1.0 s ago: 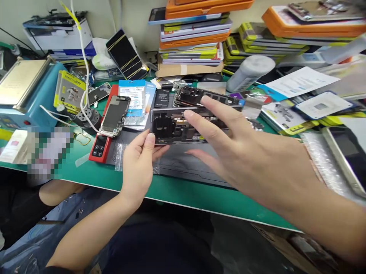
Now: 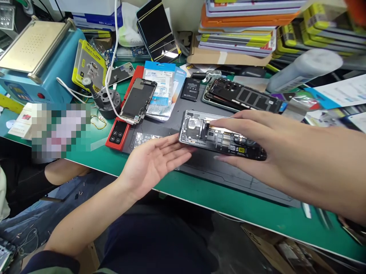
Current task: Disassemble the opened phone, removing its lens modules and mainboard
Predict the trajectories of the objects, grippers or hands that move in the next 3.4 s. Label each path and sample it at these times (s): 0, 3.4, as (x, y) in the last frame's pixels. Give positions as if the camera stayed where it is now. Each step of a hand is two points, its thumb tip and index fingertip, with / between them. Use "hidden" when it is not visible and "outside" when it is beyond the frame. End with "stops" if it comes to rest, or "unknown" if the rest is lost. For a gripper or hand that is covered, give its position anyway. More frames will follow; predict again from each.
opened phone with exposed mainboard: (222, 137) (239, 55)
left hand: (164, 136)/(180, 131) (249, 114)/(204, 94)

